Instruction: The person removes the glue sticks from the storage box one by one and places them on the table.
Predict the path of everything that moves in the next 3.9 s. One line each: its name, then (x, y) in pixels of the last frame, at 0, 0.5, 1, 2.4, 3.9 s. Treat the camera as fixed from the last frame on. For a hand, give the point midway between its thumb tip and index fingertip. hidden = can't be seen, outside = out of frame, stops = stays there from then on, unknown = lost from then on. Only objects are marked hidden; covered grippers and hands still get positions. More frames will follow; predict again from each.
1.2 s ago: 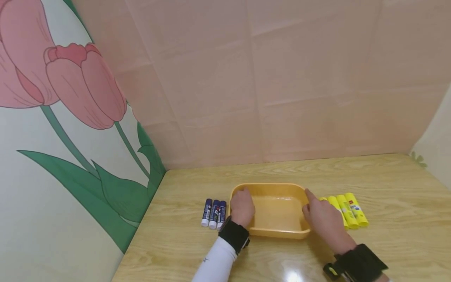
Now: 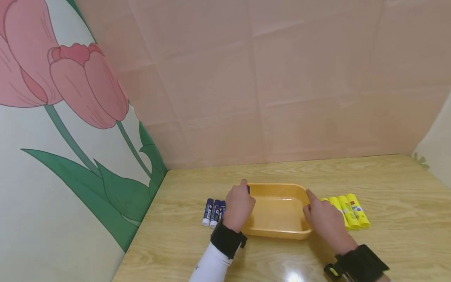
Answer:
dark blue glue stick: (248, 191) (247, 194) (245, 196) (200, 201) (203, 209)
left hand: (260, 192) (260, 191) (258, 194) (211, 193) (214, 205)

